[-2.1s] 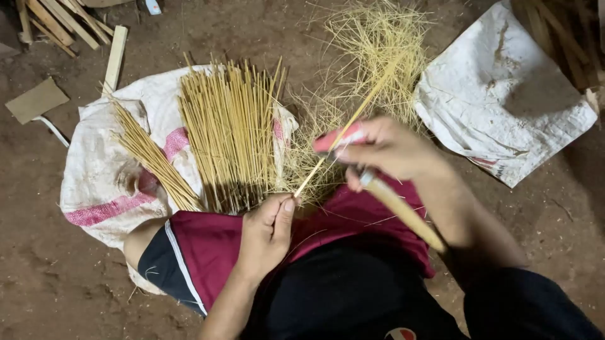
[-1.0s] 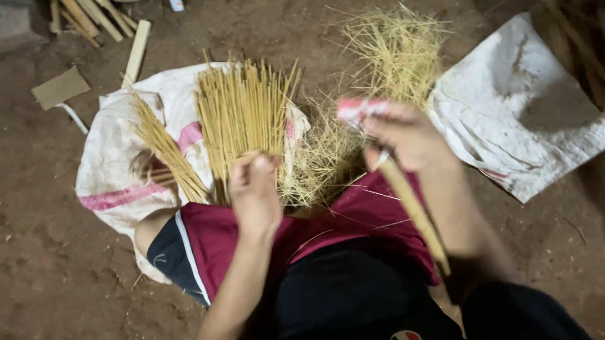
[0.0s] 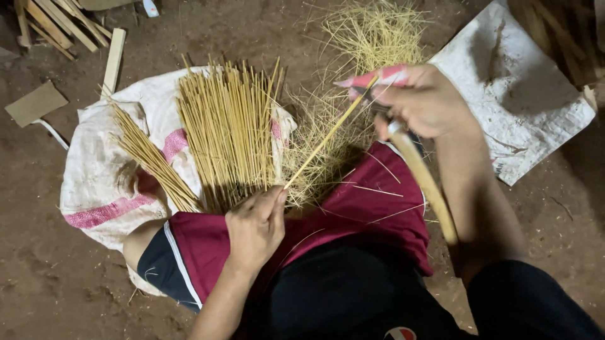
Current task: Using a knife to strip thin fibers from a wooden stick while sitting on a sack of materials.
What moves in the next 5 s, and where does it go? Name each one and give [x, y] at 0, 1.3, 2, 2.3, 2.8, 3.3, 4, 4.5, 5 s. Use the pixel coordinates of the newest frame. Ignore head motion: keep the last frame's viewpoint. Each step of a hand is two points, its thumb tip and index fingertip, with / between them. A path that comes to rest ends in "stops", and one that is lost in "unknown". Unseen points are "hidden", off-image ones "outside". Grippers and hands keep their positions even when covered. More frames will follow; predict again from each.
knife with long wooden handle: [416, 163] [382, 184] [369, 204] [408, 172] [376, 201] [370, 211] [358, 210] [361, 213] [379, 192]
thin bamboo stick: [326, 139] [327, 132] [330, 128] [325, 149] [328, 134] [323, 131] [312, 138] [315, 137] [302, 141]
left hand: [284, 194]/[286, 192] [290, 186]/[297, 180] [294, 192]/[300, 193] [284, 206]/[292, 214] [294, 196]/[300, 196] [294, 193]/[301, 204] [277, 200]/[281, 206] [280, 196]/[285, 192] [268, 198]/[269, 191]
right hand: [373, 92]/[353, 88] [338, 134]/[318, 124] [317, 168]/[300, 168] [363, 113]/[343, 106] [320, 163]/[300, 159] [307, 170]/[285, 156] [299, 177]/[279, 172] [301, 172]/[280, 163] [316, 126]/[297, 123]

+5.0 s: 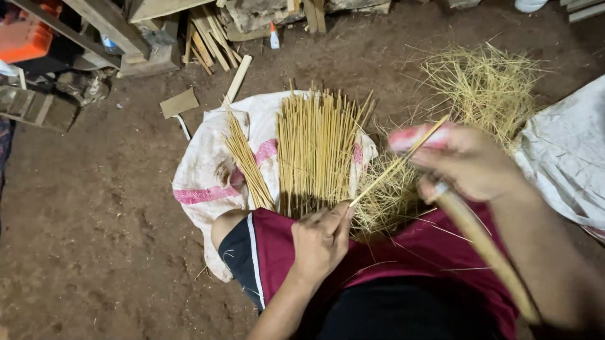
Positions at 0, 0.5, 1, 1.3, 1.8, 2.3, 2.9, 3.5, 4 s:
knife with long wooden handle: [473, 229] [513, 199] [455, 231] [487, 219] [481, 223] [484, 223] [456, 242] [509, 215] [506, 217]
thin bamboo stick: [395, 164] [319, 158] [354, 187] [410, 150] [414, 148] [418, 149] [417, 151] [411, 161] [411, 161]
left hand: [351, 210]/[352, 204] [316, 206]/[322, 198] [375, 195]/[384, 181] [345, 207]/[351, 203] [355, 209]/[356, 205] [359, 206]/[356, 202] [361, 214]/[370, 221] [358, 215]/[361, 223] [359, 213]/[356, 231]
right hand: [415, 151]/[395, 146] [480, 106]/[465, 94] [413, 157]/[397, 156] [454, 140]/[434, 130] [435, 145]/[416, 142] [435, 140]/[413, 136] [396, 190]/[376, 186] [466, 123]/[443, 122] [458, 129]/[438, 129]

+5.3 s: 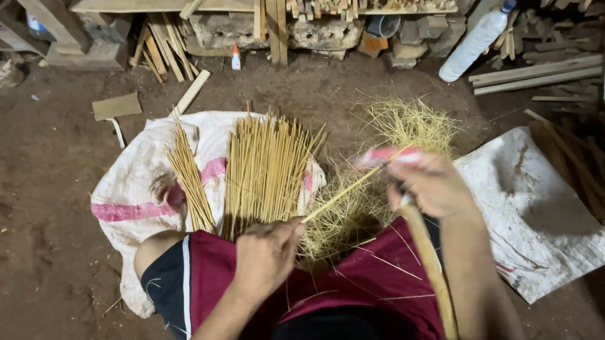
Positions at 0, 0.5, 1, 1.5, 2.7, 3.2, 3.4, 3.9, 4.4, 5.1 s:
knife with long wooden handle: [425, 249] [415, 252] [442, 235] [427, 241] [399, 255] [430, 238] [419, 248] [410, 247] [378, 261] [365, 272]
thin bamboo stick: [354, 185] [371, 176] [355, 187] [338, 189] [352, 179] [337, 198] [328, 187] [331, 202] [242, 198] [336, 182]
left hand: [304, 224]/[302, 219] [302, 235]/[306, 247] [283, 246]/[289, 244] [268, 233]/[270, 218] [309, 231]/[314, 231] [287, 245]/[289, 244] [283, 244]/[292, 239] [283, 253]/[292, 253] [244, 200]/[243, 193] [293, 229]/[298, 237]
right hand: [390, 168]/[374, 162] [377, 181]/[361, 173] [412, 153]/[400, 148] [397, 161]/[385, 147] [348, 194]/[335, 188] [391, 158]/[376, 148] [373, 163]/[355, 158] [363, 182]/[346, 178] [335, 199]/[318, 194] [313, 216]/[298, 212]

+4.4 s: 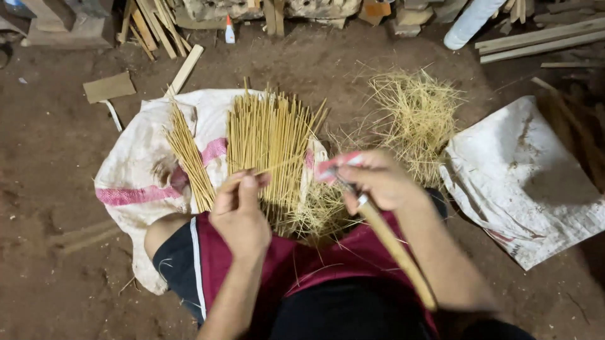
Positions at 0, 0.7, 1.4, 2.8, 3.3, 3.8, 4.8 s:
knife with long wooden handle: [386, 234] [373, 245] [403, 217] [375, 210] [298, 196] [279, 198] [353, 217]
thin bamboo stick: [248, 177] [342, 157] [328, 175] [240, 200] hidden hidden hidden
left hand: [250, 178]/[249, 172] [300, 206]/[304, 213] [280, 221]/[282, 231] [244, 205]/[249, 205] [212, 185]/[216, 189] [217, 182]/[213, 188] [276, 182]/[271, 174]
right hand: [342, 174]/[325, 170] [320, 192]/[305, 189] [364, 154]/[348, 154] [331, 138]/[321, 131] [228, 154]/[230, 152] [219, 163]/[222, 163] [317, 158]/[314, 157]

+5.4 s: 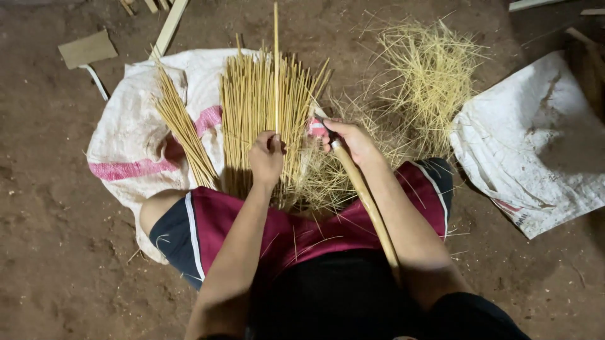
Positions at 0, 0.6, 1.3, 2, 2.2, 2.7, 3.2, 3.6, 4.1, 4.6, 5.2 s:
knife with long wooden handle: [363, 192] [408, 224] [406, 255] [408, 238] [438, 213] [411, 233] [499, 190] [438, 210] [429, 218] [434, 214] [405, 222]
thin bamboo stick: [277, 80] [405, 99] [383, 136] [397, 116] [396, 119] [400, 107] [367, 153] [387, 135] [381, 133] [373, 145] [264, 166]
left hand: [274, 137]/[277, 137] [331, 175]/[334, 170] [322, 207]/[324, 220] [320, 200]/[331, 194] [318, 203]/[330, 203] [323, 197]/[342, 202] [295, 220]/[305, 223] [312, 212]/[320, 209] [307, 208]/[312, 200] [304, 217]/[318, 224] [301, 149]/[305, 141]
right hand: [323, 123]/[320, 125] [359, 167]/[344, 153] [343, 199]/[323, 188] [354, 184]/[336, 177] [404, 145]/[392, 136] [363, 180]/[345, 175] [490, 65]/[480, 50] [395, 141]/[376, 137] [379, 150]/[362, 148] [385, 147]/[369, 147] [368, 151]/[351, 141]

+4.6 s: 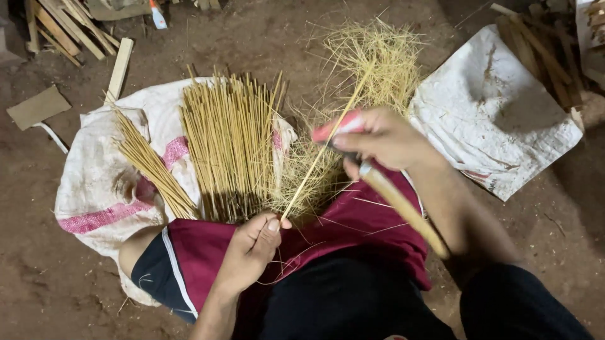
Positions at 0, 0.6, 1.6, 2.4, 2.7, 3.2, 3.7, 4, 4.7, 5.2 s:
knife with long wooden handle: [391, 195] [369, 208] [425, 168] [409, 178] [387, 200] [401, 184] [411, 175] [394, 191] [380, 206] [377, 214]
thin bamboo stick: [327, 142] [225, 183] [324, 142] [317, 138] [328, 139] [325, 138] [326, 147] [323, 145] [327, 146] [231, 173]
left hand: [276, 225]/[292, 229] [258, 159]/[259, 151] [266, 215]/[265, 210] [272, 213]/[282, 215] [282, 210]/[291, 212] [282, 211]/[283, 204] [279, 217]/[286, 216] [282, 216]/[290, 213] [286, 204]/[295, 200] [232, 168]/[228, 163]
right hand: [334, 142]/[320, 145] [320, 149]/[303, 142] [391, 73]/[377, 68] [372, 108]/[362, 87] [339, 149]/[322, 147] [351, 111]/[333, 105] [362, 105]/[345, 103] [339, 128]/[320, 122] [330, 161]/[311, 156] [324, 151]/[307, 148]

